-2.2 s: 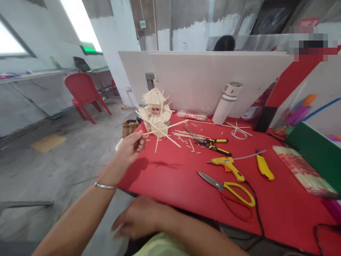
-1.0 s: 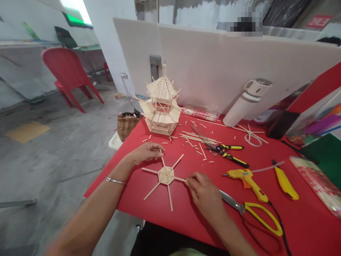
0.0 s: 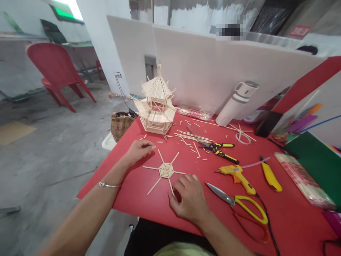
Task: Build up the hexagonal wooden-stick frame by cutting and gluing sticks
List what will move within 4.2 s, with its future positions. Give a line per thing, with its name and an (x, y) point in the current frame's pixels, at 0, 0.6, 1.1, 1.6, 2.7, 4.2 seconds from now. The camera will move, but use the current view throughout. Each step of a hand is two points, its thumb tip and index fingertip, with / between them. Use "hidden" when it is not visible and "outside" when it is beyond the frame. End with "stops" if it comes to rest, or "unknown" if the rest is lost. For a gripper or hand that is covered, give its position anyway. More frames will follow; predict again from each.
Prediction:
left hand: (157, 147)/(154, 150) (154, 145)/(151, 149) (154, 145)/(151, 149) (154, 145)/(150, 149) (146, 140)/(148, 140) (149, 141)/(150, 143)
right hand: (171, 192)/(177, 193) (172, 188)/(176, 193) (172, 187)/(175, 192) (173, 188)/(176, 192) (173, 186)/(176, 190) (191, 146)/(192, 139)

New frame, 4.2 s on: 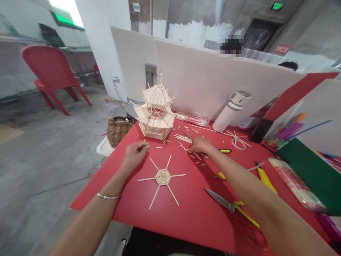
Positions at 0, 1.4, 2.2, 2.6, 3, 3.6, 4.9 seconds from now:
short wooden stick: hidden (165, 158) (165, 168) stops
left hand: (149, 146)/(149, 148) (158, 159)/(157, 164) (157, 168)/(159, 169) stops
right hand: (190, 151)/(190, 144) (186, 150)/(186, 150) (172, 166)/(173, 168) (172, 167)/(173, 169) (172, 167)/(173, 169) (171, 169)/(172, 170) (169, 169)/(171, 170)

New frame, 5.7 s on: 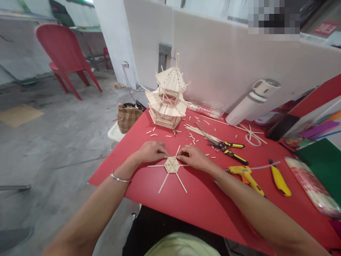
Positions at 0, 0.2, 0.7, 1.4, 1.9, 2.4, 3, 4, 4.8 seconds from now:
yellow and black snips: (224, 147) (224, 147) (224, 147) (224, 147) (224, 147) (224, 147) (224, 147) hidden (234, 137)
short wooden stick: (173, 156) (172, 157) (172, 157) (173, 156) (172, 156) (173, 150) (181, 147) (188, 141) (177, 133)
left hand: (166, 156)/(168, 158) (166, 156)/(168, 157) (166, 156)/(168, 157) (166, 156)/(169, 157) (165, 156)/(168, 158) (169, 151)/(169, 154) (179, 149)/(178, 153) (183, 145)/(180, 149) (175, 138)/(170, 140)
right hand: (177, 157)/(179, 159) (177, 157)/(179, 158) (177, 157)/(179, 159) (177, 157)/(179, 158) (177, 157)/(180, 159) (178, 151)/(181, 152) (185, 149)/(188, 151) (216, 148)/(213, 135) (240, 152)/(236, 137)

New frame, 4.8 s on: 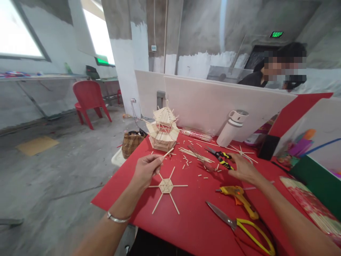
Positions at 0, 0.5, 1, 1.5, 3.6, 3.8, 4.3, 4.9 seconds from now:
yellow and black snips: (221, 158) (182, 181) (180, 189) (181, 188) hidden (183, 190) (184, 191) (191, 199)
short wooden stick: (167, 154) (161, 155) (171, 158) (172, 159) (179, 169) stops
left hand: (165, 158)/(163, 161) (160, 159)/(158, 163) (168, 163)/(165, 168) (169, 164)/(168, 168) (176, 174)/(168, 181) (178, 175)/(169, 182) stops
right hand: (229, 171)/(224, 158) (195, 211)/(175, 200) (186, 219)/(176, 200) (189, 217)/(174, 187) unknown

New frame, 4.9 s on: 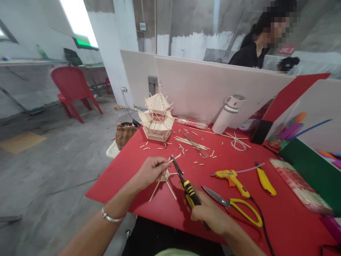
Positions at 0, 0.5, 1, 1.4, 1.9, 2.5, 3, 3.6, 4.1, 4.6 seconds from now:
short wooden stick: (174, 159) (169, 163) (168, 163) (162, 157) (164, 162) (164, 164) (166, 161) (167, 158) (169, 162) (161, 156)
left hand: (174, 163)/(164, 174) (172, 166)/(168, 172) (169, 164)/(167, 167) (161, 159)/(162, 160) (163, 163)/(163, 165) (163, 164)/(162, 166) (163, 165)/(161, 168) (170, 162)/(168, 161) (168, 166)/(165, 165) (158, 160)/(159, 163)
right hand: (195, 218)/(186, 202) (195, 224)/(182, 200) (195, 224)/(181, 200) (197, 221)/(185, 197) (195, 221)/(185, 202) (195, 207)/(185, 191) (194, 210)/(183, 193) (191, 212)/(183, 195) (192, 211)/(184, 181) unknown

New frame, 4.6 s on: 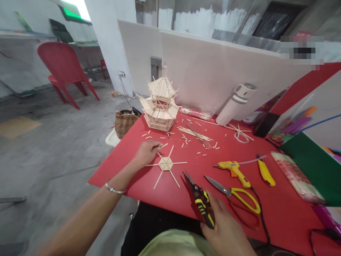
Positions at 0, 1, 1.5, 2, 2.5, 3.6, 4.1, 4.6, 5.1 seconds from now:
hexagonal wooden-stick frame with six spokes: (166, 164) (162, 165) (154, 161) stops
short wooden stick: (164, 146) (159, 149) (156, 150) (157, 151) (156, 153) (156, 153) (169, 138) hidden hidden
left hand: (161, 149)/(161, 152) (155, 150)/(153, 155) (152, 149)/(151, 154) (155, 151)/(154, 155) (152, 149)/(153, 154) (152, 150)/(152, 155) (154, 146)/(154, 148) (159, 143)/(157, 145) (158, 141)/(156, 143)

